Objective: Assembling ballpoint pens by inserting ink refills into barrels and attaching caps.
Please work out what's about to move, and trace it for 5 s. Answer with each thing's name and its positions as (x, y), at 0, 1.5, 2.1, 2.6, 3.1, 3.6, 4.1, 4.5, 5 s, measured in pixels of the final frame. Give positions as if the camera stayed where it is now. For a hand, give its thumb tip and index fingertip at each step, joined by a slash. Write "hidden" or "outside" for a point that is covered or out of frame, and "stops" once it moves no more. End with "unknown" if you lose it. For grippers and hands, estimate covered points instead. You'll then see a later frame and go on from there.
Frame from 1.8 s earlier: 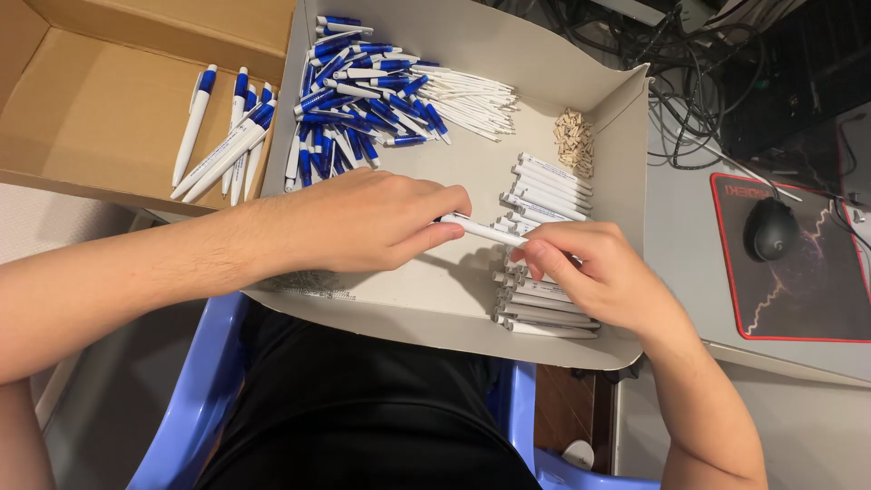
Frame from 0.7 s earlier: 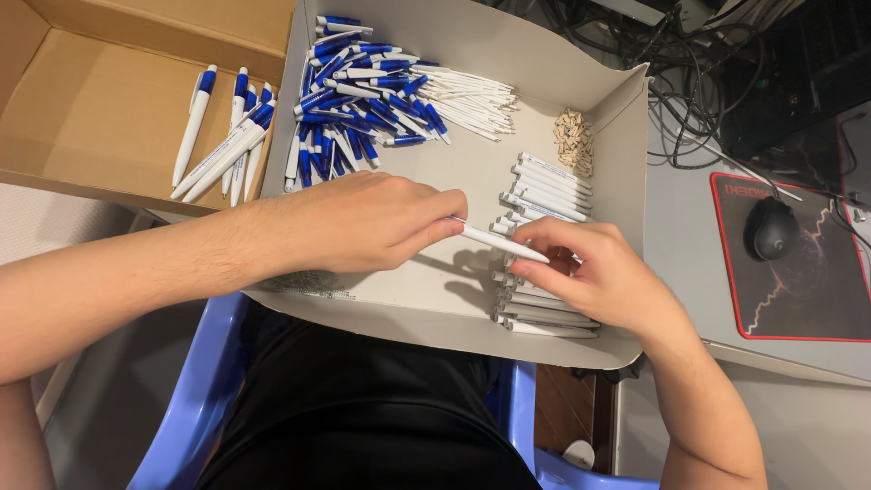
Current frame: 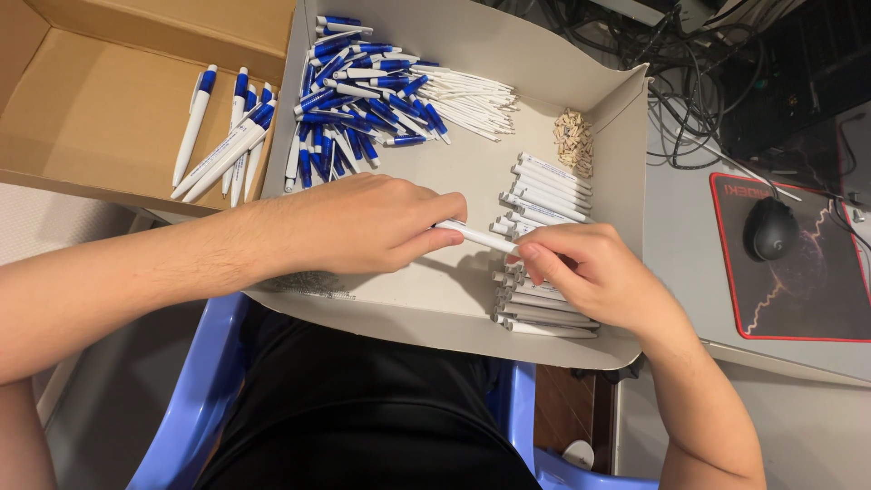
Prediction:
white pen with blue cap: (472, 234) (473, 241) (479, 240) (291, 139) (106, 40) (244, 151) (354, 115) stops
left hand: (450, 233)/(458, 228) (445, 252)/(441, 246) (448, 242)/(457, 220) unknown
right hand: (526, 245)/(516, 274) (521, 255)/(499, 252) (523, 261)/(521, 287) (516, 279)/(512, 284) (513, 280)/(509, 287) (516, 281)/(514, 288) stops

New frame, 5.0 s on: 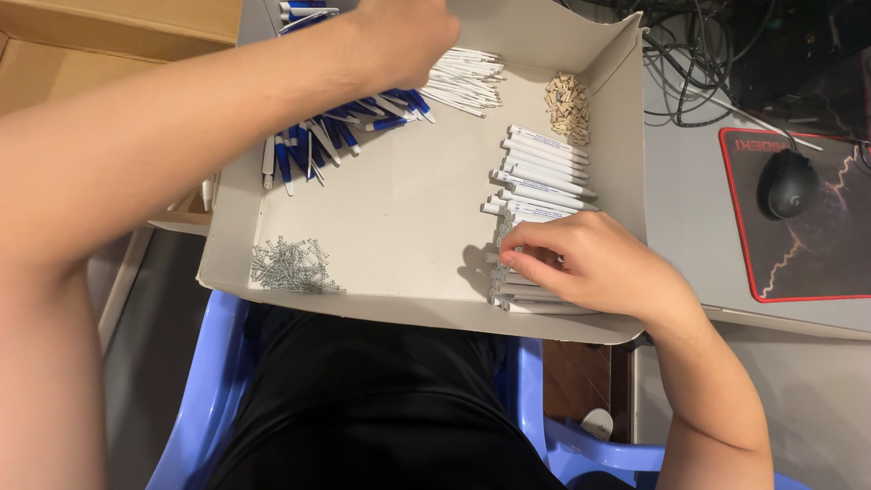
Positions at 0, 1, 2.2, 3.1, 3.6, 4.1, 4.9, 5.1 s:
thin white ink refill: hidden (527, 212) (495, 196) (495, 208) (495, 198) (432, 173) (417, 186) (413, 185)
small metal spring: hidden hidden (482, 143) (504, 181) (488, 175) (447, 179) hidden hidden
left hand: (401, 49)/(409, 58) (320, 219)/(327, 246) (486, 128)/(479, 119) (506, 173)/(505, 166) (493, 190)/(495, 190) (439, 188)/(440, 191) (424, 192)/(422, 194) (421, 192)/(419, 196)
right hand: (510, 257)/(507, 262) (529, 225)/(497, 209) (494, 209)/(491, 225) (491, 209)/(488, 226) (491, 210)/(498, 227) (576, 94)/(566, 113) (546, 124)/(544, 133) (547, 127)/(548, 139)

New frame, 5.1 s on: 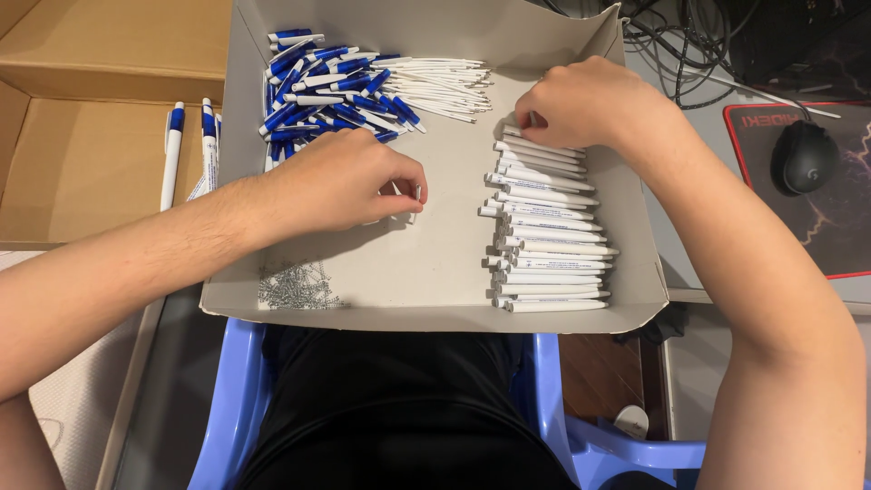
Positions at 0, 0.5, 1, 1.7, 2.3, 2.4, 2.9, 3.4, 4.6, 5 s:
thin white ink refill: (407, 199) (410, 183) (428, 179) (411, 180) (411, 166) (406, 167) (432, 170) hidden hidden hidden
white printed pen barrel: (540, 137) (528, 101) (520, 158) (510, 175) (481, 187) (476, 189) (457, 195) (456, 210) stops
left hand: (416, 204)/(415, 208) (421, 192)/(423, 196) (430, 190)/(429, 187) (414, 187)/(419, 187) (412, 180)/(425, 168) (417, 182)/(427, 162) (431, 193)/(459, 132) (342, 161)/(357, 158) (361, 317)/(336, 288) (410, 255)/(416, 241)
right hand: (537, 128)/(541, 139) (534, 115)/(536, 106) (521, 156)/(513, 158) (505, 176)/(497, 173) (484, 191)/(478, 182) (478, 195)/(474, 183) (464, 202)/(463, 192) (465, 210)/(463, 196) (474, 211)/(465, 202) (474, 210)/(464, 202)

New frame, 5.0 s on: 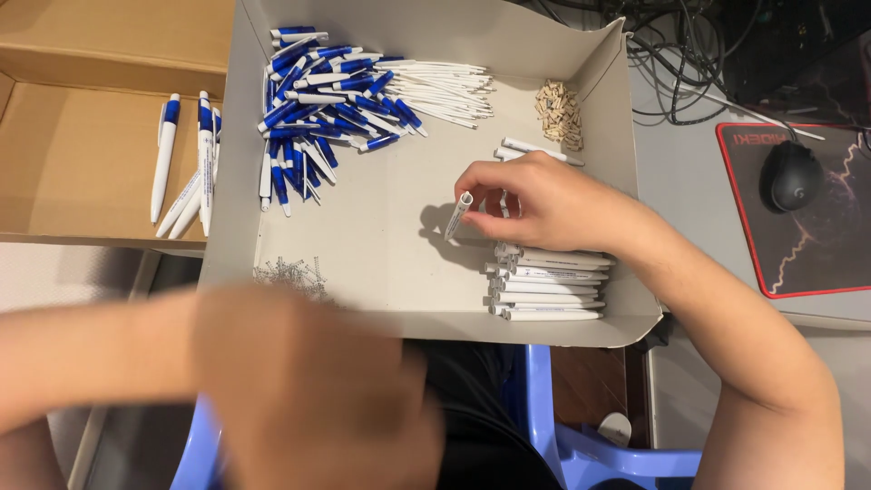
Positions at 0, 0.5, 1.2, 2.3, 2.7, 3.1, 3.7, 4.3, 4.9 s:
white printed pen barrel: (457, 216) (454, 221) (454, 223) (448, 223) (448, 225) (448, 226) (443, 226) (442, 233) (439, 234)
blue pen cap with white clip: hidden hidden hidden hidden (424, 205) (419, 204) (381, 161) (393, 236) (394, 237)
small beige click mechanism piece: hidden hidden hidden hidden (492, 154) (466, 208) (459, 205) (458, 209) (453, 212)
left hand: (413, 260)/(419, 246) (454, 204)/(449, 191) (461, 221)/(455, 207) (456, 219)/(448, 205) (458, 224)/(454, 207) (447, 217)/(434, 208) (409, 135)/(476, 118) (445, 219)/(448, 221) (449, 218)/(445, 226)
right hand: (473, 216)/(464, 208) (467, 223)/(465, 218) (560, 102)/(552, 113) (562, 116)/(564, 125) (507, 155)/(501, 156) (472, 211)/(461, 214) (467, 213)/(461, 208) (463, 211)/(454, 207) (459, 209)/(454, 210)

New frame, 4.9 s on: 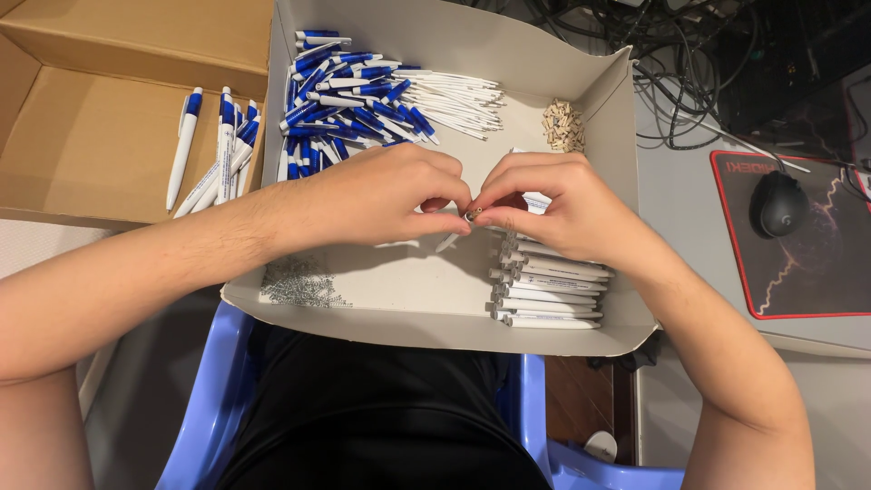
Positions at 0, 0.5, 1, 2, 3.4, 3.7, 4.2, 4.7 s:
white printed pen barrel: (455, 235) (454, 237) (453, 238) (508, 173) (528, 192) (528, 191) (526, 192) (519, 195)
blue pen cap with white clip: (410, 237) (409, 238) (409, 238) hidden (457, 156) (457, 157) (457, 159) (460, 174)
small beige click mechanism piece: (471, 215) (469, 219) (468, 219) (504, 135) (492, 170) (491, 169) (488, 173) hidden
left hand: (464, 222)/(459, 229) (462, 229)/(456, 232) (460, 227)/(452, 231) (435, 168)/(485, 165) (461, 168)/(431, 153) (461, 173)/(430, 156) (462, 176)/(430, 157) (461, 189)/(439, 172)
right hand: (477, 213)/(472, 213) (477, 218)/(470, 218) (476, 220)/(469, 215) (507, 174)/(508, 127) (496, 182)/(489, 163) (496, 184)/(492, 165) (495, 187)/(495, 169) (481, 203)/(501, 169)

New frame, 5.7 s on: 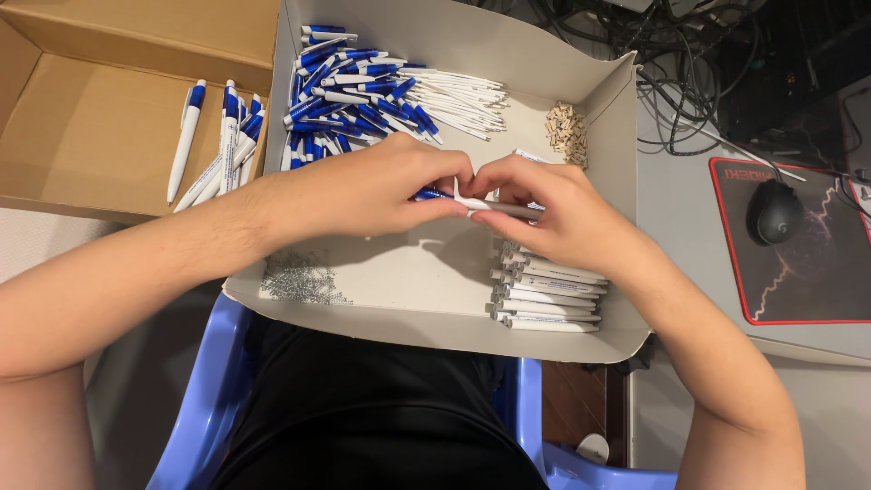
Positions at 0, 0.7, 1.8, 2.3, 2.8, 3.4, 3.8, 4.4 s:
blue pen cap with white clip: (431, 195) (422, 195) (415, 184) (422, 183) (425, 194) (419, 206) stops
left hand: (459, 205)/(463, 198) (438, 202)/(441, 197) (430, 203)/(435, 198) (413, 197)/(450, 165) (418, 204)/(428, 202) (416, 218)/(428, 215) (420, 211)/(430, 205) (421, 211)/(425, 219)
right hand: (480, 208)/(473, 189) (525, 217)/(506, 209) (536, 196)/(510, 191) (538, 201)/(521, 200) (538, 205)/(523, 209) (535, 211)/(522, 219) (534, 211)/(524, 225) (540, 203)/(540, 238)

